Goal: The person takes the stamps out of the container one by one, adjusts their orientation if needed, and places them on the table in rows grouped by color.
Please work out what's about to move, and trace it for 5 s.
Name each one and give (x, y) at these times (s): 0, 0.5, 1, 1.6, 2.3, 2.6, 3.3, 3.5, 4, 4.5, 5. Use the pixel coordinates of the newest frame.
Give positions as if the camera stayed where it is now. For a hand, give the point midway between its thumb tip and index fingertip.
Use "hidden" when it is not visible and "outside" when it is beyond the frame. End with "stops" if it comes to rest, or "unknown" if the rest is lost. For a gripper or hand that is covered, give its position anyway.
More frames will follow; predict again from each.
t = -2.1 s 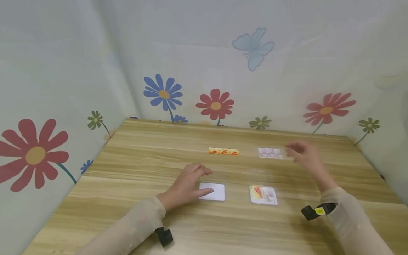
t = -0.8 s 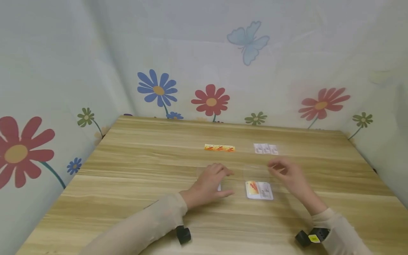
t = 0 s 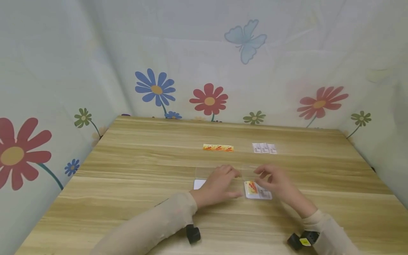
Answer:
yellow and red stamp: (251, 187) (251, 187) (251, 187) (252, 186) (252, 187) (252, 188) (253, 186) (253, 185) (255, 179) (256, 178) (256, 175)
right hand: (250, 175) (247, 180) (246, 183) (246, 184) (247, 182) (248, 182) (250, 181) (250, 181) (253, 177) (254, 175) (256, 173)

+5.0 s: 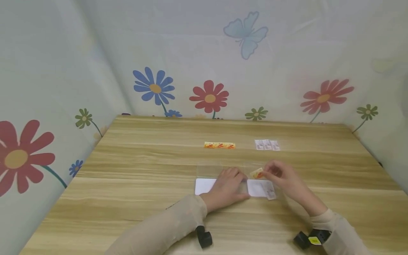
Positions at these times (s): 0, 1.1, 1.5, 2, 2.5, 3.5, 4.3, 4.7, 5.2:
yellow and red stamp: (258, 174) (260, 164) (257, 155) (255, 148) (252, 143) (245, 141) (242, 145) stops
right hand: (258, 172) (260, 162) (257, 154) (255, 146) (253, 142) (245, 139) (242, 144) stops

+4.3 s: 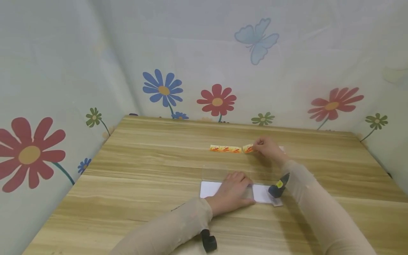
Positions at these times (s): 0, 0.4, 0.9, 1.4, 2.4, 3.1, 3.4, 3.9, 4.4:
right hand: (248, 148) (248, 149) (248, 150) (248, 151) (250, 147) (255, 142) (258, 143) (261, 145) (264, 150)

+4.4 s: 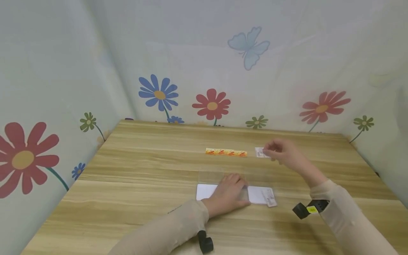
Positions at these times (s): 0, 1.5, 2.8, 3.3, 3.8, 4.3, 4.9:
right hand: (258, 151) (265, 177) (266, 189) stops

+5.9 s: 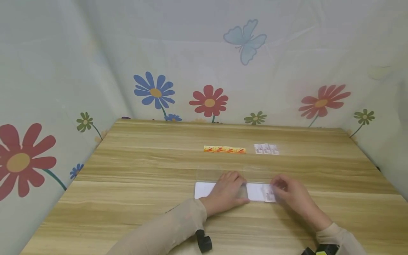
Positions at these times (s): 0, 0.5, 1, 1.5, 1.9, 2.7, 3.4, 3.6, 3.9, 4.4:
pale purple stamp: (269, 193) (268, 192) (270, 190) (274, 185) (278, 175) (282, 163) (283, 151) (282, 149) (282, 147) (282, 145)
right hand: (266, 185) (266, 184) (267, 181) (271, 177) (275, 167) (278, 154) (279, 144) (279, 142) stops

